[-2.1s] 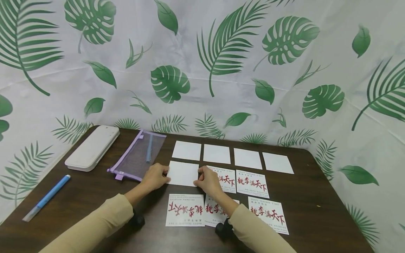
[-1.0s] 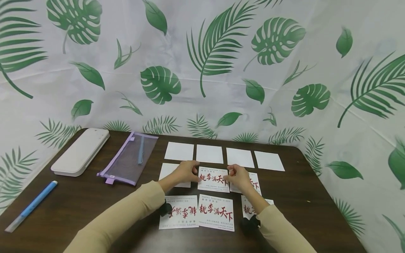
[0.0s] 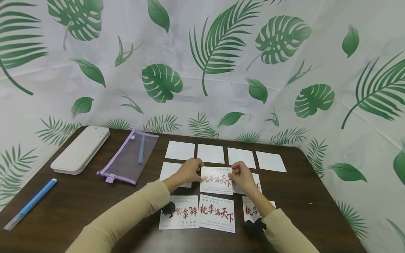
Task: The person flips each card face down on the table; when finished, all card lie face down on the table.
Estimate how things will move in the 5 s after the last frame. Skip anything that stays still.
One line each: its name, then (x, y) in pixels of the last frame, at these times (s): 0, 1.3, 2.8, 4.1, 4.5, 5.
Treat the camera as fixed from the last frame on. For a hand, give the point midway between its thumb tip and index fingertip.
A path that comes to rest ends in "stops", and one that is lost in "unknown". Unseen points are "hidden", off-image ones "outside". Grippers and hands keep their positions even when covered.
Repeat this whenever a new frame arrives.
white card with red calligraphy: (216, 180) (211, 158) (213, 177) stops
left hand: (205, 173) (212, 148) (199, 181) (236, 175) stops
right hand: (232, 171) (217, 161) (228, 179) (261, 178) (261, 179) (264, 174)

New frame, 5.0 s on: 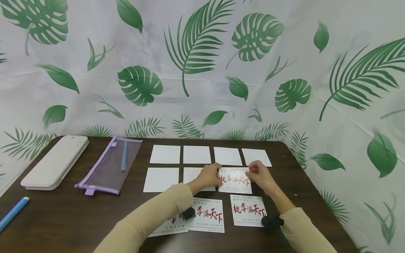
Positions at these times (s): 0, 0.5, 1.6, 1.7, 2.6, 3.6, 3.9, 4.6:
white card with red calligraphy: (235, 180) (230, 178) (221, 159) (223, 157) (232, 175) stops
left hand: (223, 174) (217, 167) (217, 150) (213, 153) (220, 177) (222, 183) (221, 184) (202, 182)
right hand: (250, 170) (244, 167) (233, 159) (236, 157) (248, 173) (249, 179) (249, 178) (224, 177)

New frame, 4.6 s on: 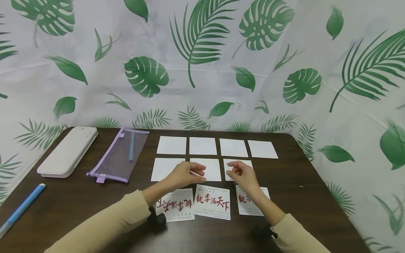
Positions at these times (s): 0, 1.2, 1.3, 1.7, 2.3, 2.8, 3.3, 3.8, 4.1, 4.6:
white card with red calligraphy: (175, 205) (172, 205) (172, 205) (170, 205) (178, 173) (174, 163) (173, 168) (166, 190) (163, 197) (162, 200)
left hand: (207, 174) (162, 197) (162, 197) (162, 193) (169, 170) (170, 158) (160, 170) (153, 189) (150, 195) (149, 199)
right hand: (230, 169) (190, 192) (191, 192) (191, 190) (176, 185) (190, 166) (193, 168) (186, 190) (183, 196) (184, 199)

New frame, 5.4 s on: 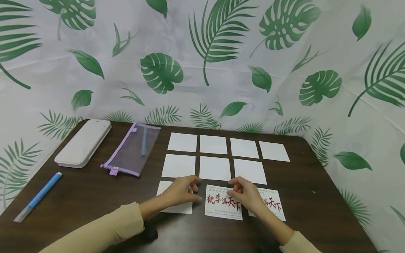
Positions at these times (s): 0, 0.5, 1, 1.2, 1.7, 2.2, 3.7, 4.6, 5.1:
white card with red calligraphy: (223, 202) (224, 202) (224, 202) (224, 202) (224, 198) (220, 184) (217, 178) (219, 199) (218, 200)
left hand: (202, 190) (210, 192) (211, 193) (212, 192) (211, 187) (207, 173) (202, 176) (203, 202) (203, 204)
right hand: (230, 188) (237, 192) (239, 193) (239, 193) (239, 187) (234, 176) (235, 177) (236, 198) (235, 197)

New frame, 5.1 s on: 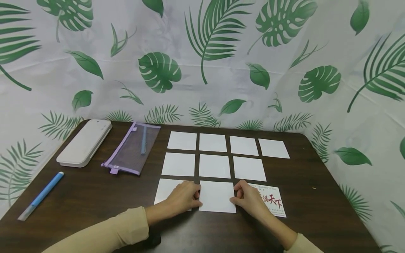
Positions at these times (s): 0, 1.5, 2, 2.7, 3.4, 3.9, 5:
white card with red calligraphy: (267, 200) (266, 199) (266, 199) (265, 196) (256, 177) (251, 169) (256, 182)
left hand: (202, 201) (250, 191) (251, 192) (249, 182) (246, 169) (247, 161) (242, 180)
right hand: (235, 195) (279, 191) (281, 191) (279, 184) (250, 185) (264, 173) (273, 181)

